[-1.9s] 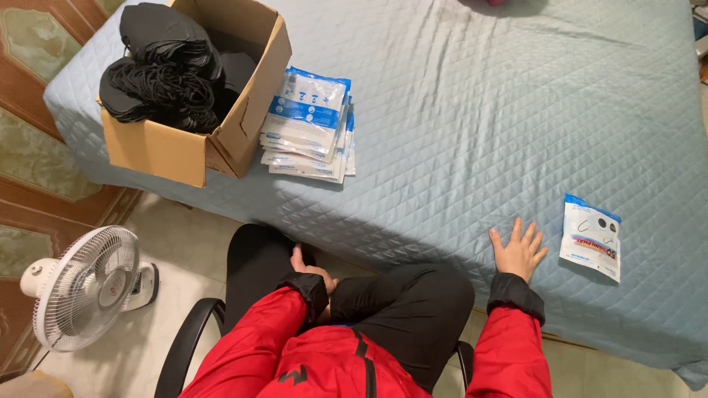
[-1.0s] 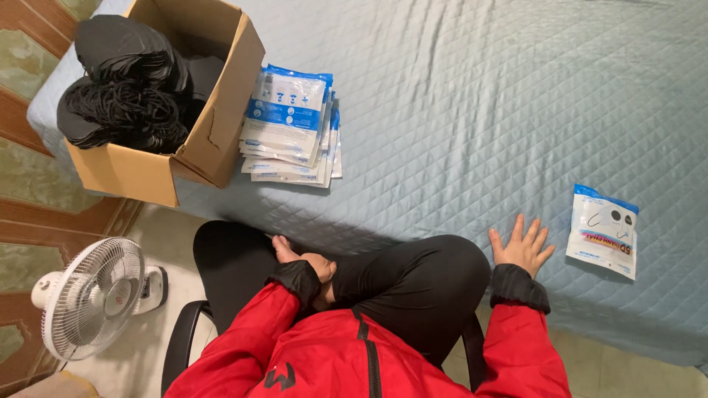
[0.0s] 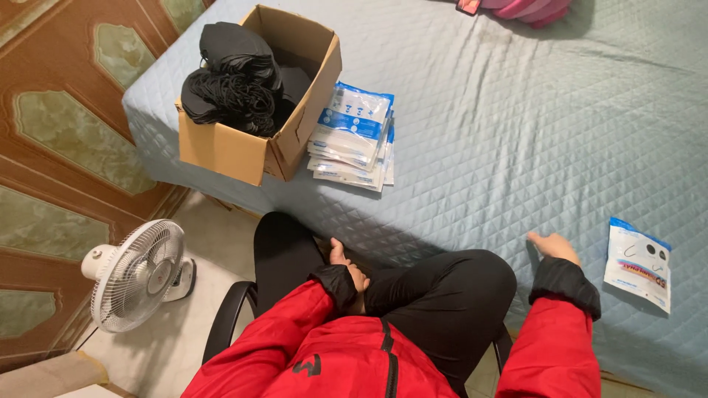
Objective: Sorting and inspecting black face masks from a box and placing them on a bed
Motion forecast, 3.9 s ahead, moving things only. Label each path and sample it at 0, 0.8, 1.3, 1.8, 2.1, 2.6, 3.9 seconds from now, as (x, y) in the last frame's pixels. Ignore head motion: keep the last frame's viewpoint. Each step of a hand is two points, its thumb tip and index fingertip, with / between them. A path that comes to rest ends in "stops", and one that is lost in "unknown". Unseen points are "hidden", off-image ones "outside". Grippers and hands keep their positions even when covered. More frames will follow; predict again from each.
bunch of black face masks: (232, 46) (232, 46) (232, 46) (229, 38) (228, 38) outside (437, 210)
left hand: (332, 238)/(351, 260) (285, 77)/(283, 69) (270, 68)/(248, 51) (248, 66)/(253, 48) (244, 60)/(249, 53) (190, 3)/outside (432, 198)/(442, 183)
right hand: (525, 231)/(552, 233) (445, 207)/(463, 187) (445, 208)/(463, 188) (444, 208)/(462, 188) (444, 206)/(463, 187) (445, 205)/(464, 186) (448, 202)/(446, 188)

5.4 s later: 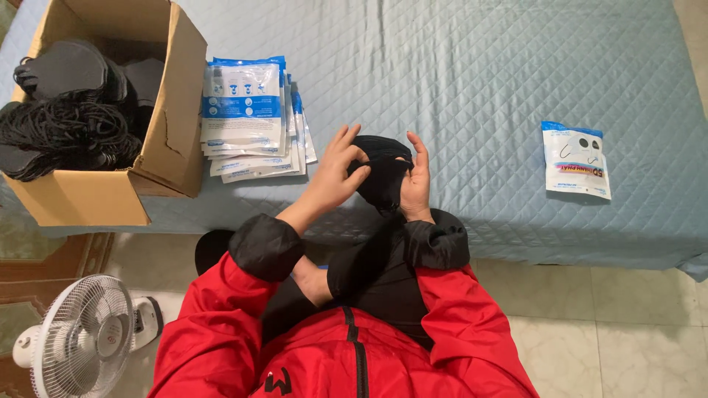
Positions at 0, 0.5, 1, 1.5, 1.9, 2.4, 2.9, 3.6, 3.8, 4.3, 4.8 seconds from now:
bunch of black face masks: (382, 169) (377, 174) (351, 125) (401, 163) (398, 166) (404, 167) (437, 151) (405, 162) (404, 163) (426, 157) (420, 154)
black face mask: hidden hidden hidden hidden hidden (400, 144) (376, 146) (373, 144) (373, 144) (373, 144) hidden
black face mask: hidden hidden hidden hidden hidden hidden hidden hidden hidden (389, 126) (365, 155)
left hand: (368, 169)/(364, 164) (372, 178)/(363, 156) (346, 142)/(334, 123) (393, 197)/(392, 172) (383, 174)/(372, 151) (377, 164)/(375, 160) (349, 157)/(348, 145) (375, 159)/(366, 144) (378, 163)/(371, 150) (352, 142)/(352, 136) (342, 169)/(338, 161)
right hand: (398, 161)/(409, 137) (381, 173)/(395, 142) (412, 154)/(397, 157) (425, 155)/(398, 155) (417, 159)/(394, 162) (419, 157)/(400, 157) (455, 153)/(439, 152) (412, 165)/(399, 160) (413, 167)/(404, 158) (426, 158)/(417, 156) (429, 156)/(422, 153)

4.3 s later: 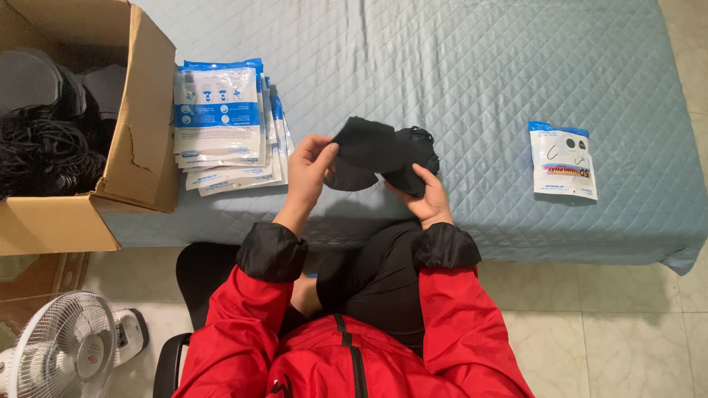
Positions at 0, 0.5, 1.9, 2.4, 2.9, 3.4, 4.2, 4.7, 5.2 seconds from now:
bunch of black face masks: (412, 161) (406, 158) (389, 167) (415, 157) (407, 157) (396, 161) (386, 167) (391, 166) (407, 159)
black face mask: (370, 144) (347, 166) (346, 167) (346, 167) hidden hidden hidden hidden hidden
black face mask: hidden hidden hidden (340, 136) (339, 162) stops
black face mask: hidden hidden hidden hidden hidden hidden (371, 168) (375, 169) (346, 131)
left hand: (334, 148)/(334, 143) (327, 174)/(322, 166) (358, 176)/(350, 163) (325, 151)/(321, 145) (323, 174)/(321, 161) (326, 176)/(319, 159) (346, 170)/(345, 164) (352, 173)/(348, 171) (323, 145)/(318, 141)
right hand: (413, 162)/(403, 160) (415, 160)/(407, 157) (394, 175)/(388, 170) (420, 159)/(412, 158) (416, 159)/(408, 160) (407, 165)/(397, 163) (392, 174)/(385, 169) (393, 171)/(387, 168) (408, 165)/(403, 161)

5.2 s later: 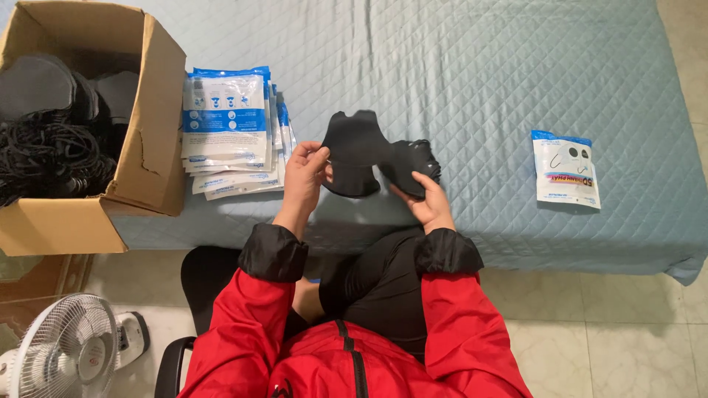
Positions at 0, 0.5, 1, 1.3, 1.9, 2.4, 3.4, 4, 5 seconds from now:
bunch of black face masks: (410, 166) (410, 164) (398, 166) (391, 168) (389, 174) (408, 167) (403, 167) (390, 171) (411, 165)
black face mask: (355, 139) (344, 168) (336, 171) (336, 171) (336, 171) (336, 171) hidden hidden hidden
black face mask: hidden hidden hidden hidden (359, 173) (331, 144) (326, 169) (340, 175) (340, 175)
left hand: (327, 151)/(323, 147) (327, 175)/(324, 166) (328, 175)/(325, 164) (328, 175)/(327, 165) (347, 178)/(346, 171) (325, 154)/(324, 151) (328, 174)/(326, 160) (351, 178)/(349, 159) (330, 159)/(327, 153)
right hand: (412, 171)/(406, 167) (417, 169)/(413, 168) (407, 173)/(402, 168) (399, 177)/(395, 172) (390, 186)/(386, 174) (411, 170)/(405, 168) (411, 169)/(404, 171) (398, 174)/(390, 173) (414, 165)/(406, 166)

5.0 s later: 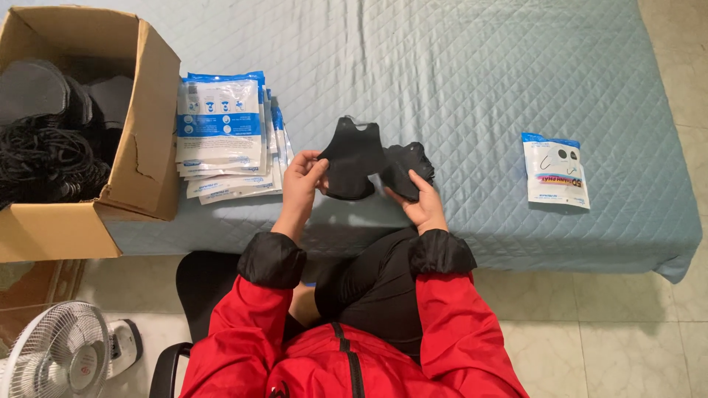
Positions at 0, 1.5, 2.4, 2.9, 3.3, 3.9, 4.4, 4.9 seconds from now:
bunch of black face masks: (406, 169) (392, 172) stops
black face mask: (353, 150) (325, 175) stops
left hand: (326, 164)/(323, 158) (372, 203)/(371, 197) unknown

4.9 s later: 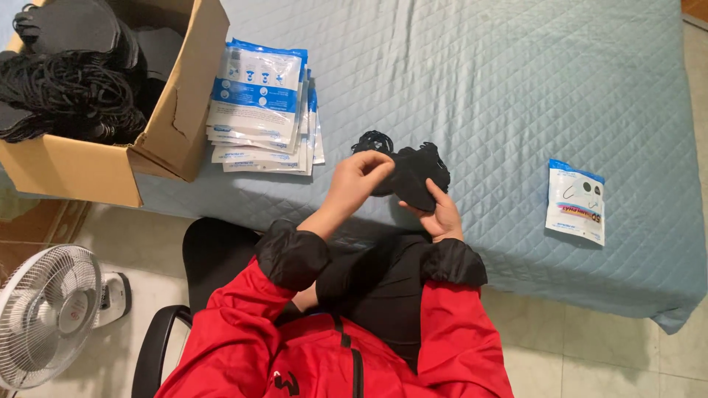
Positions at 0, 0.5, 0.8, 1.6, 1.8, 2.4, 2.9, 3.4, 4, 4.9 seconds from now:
bunch of black face masks: (418, 175) (415, 176) (416, 178) (429, 173) (425, 173) (414, 177) (414, 178) (413, 177) (415, 178) (434, 173)
black face mask: hidden hidden (403, 165) (372, 168) (371, 168) (365, 158) (365, 158) (365, 158) (365, 158) hidden
black face mask: hidden hidden hidden hidden hidden hidden hidden hidden (401, 175) (370, 164)
left hand: (396, 170)/(395, 164) (390, 181)/(382, 158) (389, 183)/(385, 177) (350, 172)/(351, 161) (350, 171)/(351, 161) (378, 180)/(378, 159) (385, 186)/(380, 159) (386, 189)/(381, 163) (389, 188)/(380, 172) (346, 166)/(346, 156)
right hand: (427, 179)/(416, 178) (420, 180)/(413, 178) (421, 181)/(413, 180) (442, 172)/(430, 175) (440, 173)/(428, 176) (422, 180)/(414, 179) (419, 181)/(414, 176) (419, 182)/(415, 176) (414, 184)/(414, 173) (444, 174)/(435, 175)

